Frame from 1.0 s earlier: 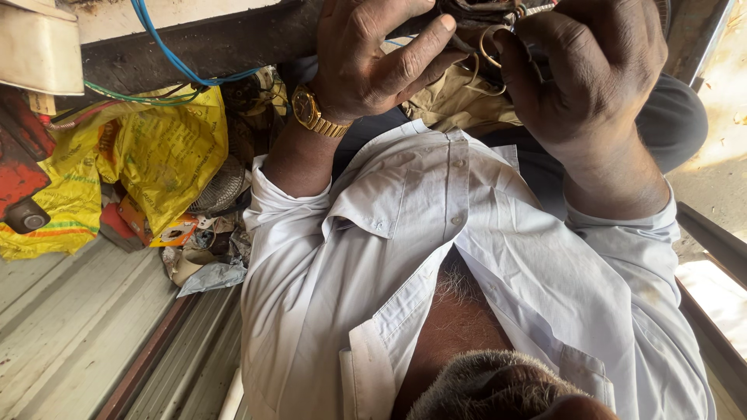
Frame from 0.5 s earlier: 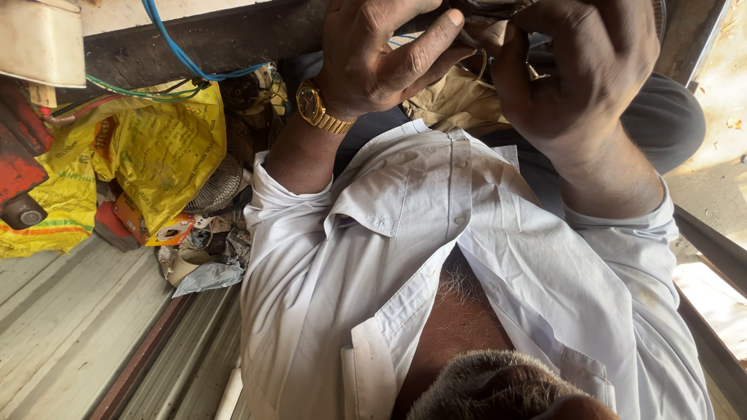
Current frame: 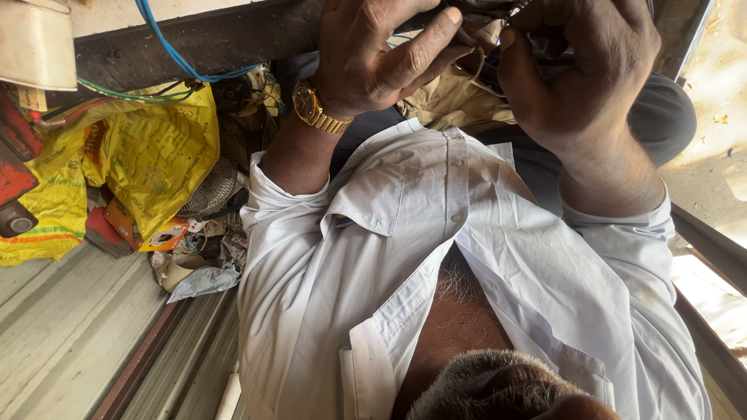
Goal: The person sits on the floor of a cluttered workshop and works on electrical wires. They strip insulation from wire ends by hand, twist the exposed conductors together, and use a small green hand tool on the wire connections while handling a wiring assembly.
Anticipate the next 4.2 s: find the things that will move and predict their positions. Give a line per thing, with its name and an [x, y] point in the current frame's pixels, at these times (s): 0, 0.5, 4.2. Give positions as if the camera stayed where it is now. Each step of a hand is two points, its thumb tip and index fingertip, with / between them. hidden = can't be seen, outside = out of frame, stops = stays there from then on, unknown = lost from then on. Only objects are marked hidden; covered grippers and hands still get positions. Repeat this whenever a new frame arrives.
wiring assembly with multicolored wires: [481, 23] [481, 22] [521, 4]
left hand: [450, 57]/[456, 26] [454, 51]/[457, 15] [468, 11]/outside
right hand: [542, 48]/[537, 44] [540, 34]/[537, 7] [645, 53]/[610, 43]

